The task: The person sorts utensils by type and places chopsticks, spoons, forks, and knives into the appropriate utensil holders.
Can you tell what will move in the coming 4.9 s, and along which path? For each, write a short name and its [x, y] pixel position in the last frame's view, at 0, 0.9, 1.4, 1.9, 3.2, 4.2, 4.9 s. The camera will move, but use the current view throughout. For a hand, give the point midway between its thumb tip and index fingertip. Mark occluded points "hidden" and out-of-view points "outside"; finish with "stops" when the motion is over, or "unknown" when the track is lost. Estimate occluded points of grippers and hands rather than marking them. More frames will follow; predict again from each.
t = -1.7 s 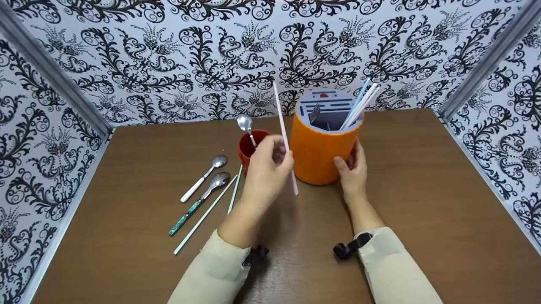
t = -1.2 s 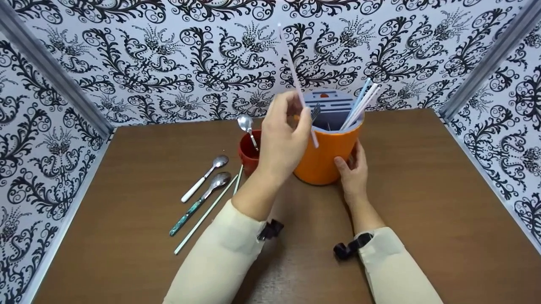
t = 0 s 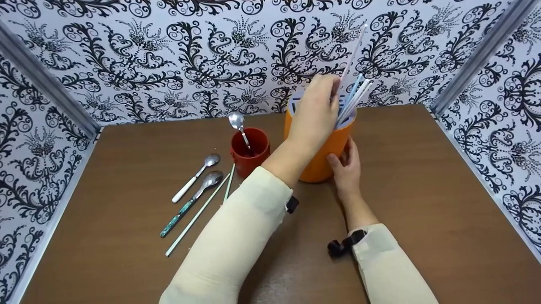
pink chopstick: [348, 69] [352, 100] hidden hidden hidden hidden hidden
left hand: [342, 90] [343, 96] [342, 102] [337, 119] [275, 162] [234, 167] [231, 191]

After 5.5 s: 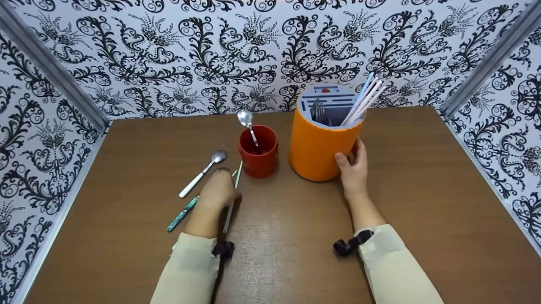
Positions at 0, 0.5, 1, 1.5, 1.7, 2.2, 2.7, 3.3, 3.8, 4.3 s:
pale green chopstick: [232, 197] [233, 196] [233, 185] [231, 174] [232, 169] [238, 156] [259, 135] [309, 85] [337, 58] [350, 69]
left hand: [236, 190] [236, 191] [235, 189] [234, 181] [235, 175] [240, 164] [261, 147] [310, 108] [338, 85] [343, 93]

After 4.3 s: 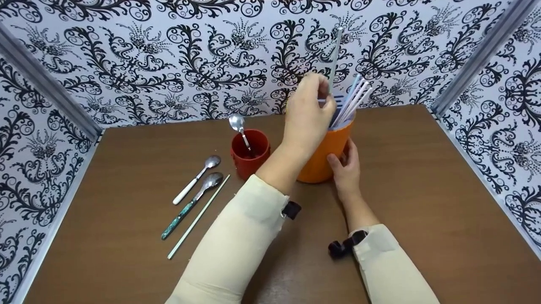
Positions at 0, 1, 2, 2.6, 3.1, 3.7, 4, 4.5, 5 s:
pale green chopstick: [333, 73] [350, 98] hidden hidden hidden hidden hidden hidden hidden
left hand: [330, 95] [338, 101] [341, 113] [326, 130] [307, 150] [286, 168] [279, 168] [255, 157] [236, 158]

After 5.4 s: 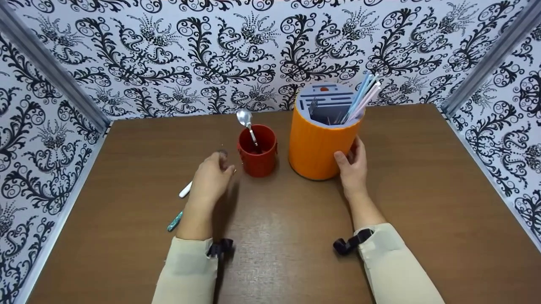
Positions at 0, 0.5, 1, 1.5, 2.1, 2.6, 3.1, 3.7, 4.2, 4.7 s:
pale green chopstick: [205, 210] [205, 210] [227, 185] [227, 189] [227, 189] [221, 202] [223, 193] [230, 177] [244, 164] [266, 129]
left hand: [232, 167] [220, 192] [216, 197] [220, 194] [223, 200] [230, 193] [227, 176] [235, 171] [245, 162] [267, 131]

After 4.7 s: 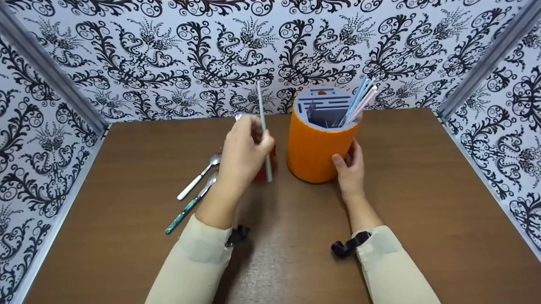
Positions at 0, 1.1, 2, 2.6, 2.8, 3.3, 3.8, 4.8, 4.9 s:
pale green chopstick: [265, 132] [328, 72] [356, 82] [358, 94] [358, 94] hidden hidden hidden hidden
left hand: [266, 134] [331, 75] [352, 92] [353, 95] [354, 95] [349, 100] [339, 116] [285, 165] [282, 166]

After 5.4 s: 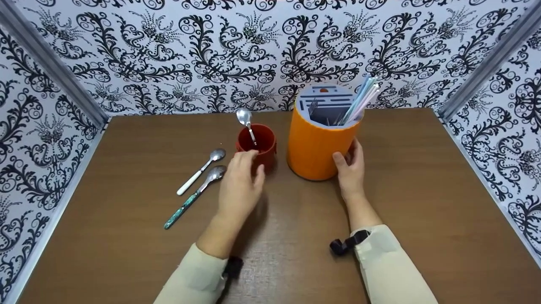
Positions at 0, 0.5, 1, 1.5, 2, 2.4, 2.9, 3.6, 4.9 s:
spoon with teal patterned handle: [195, 196] [195, 196] [195, 196] [195, 196] [195, 196] [211, 177] [207, 176] [207, 176] [206, 170]
left hand: [261, 161] [245, 161] [230, 163] [220, 169] [218, 177] [212, 182] [204, 187] stops
right hand: [345, 145] [345, 145] [346, 145] [351, 145] [343, 154] [281, 156] [269, 155] stops

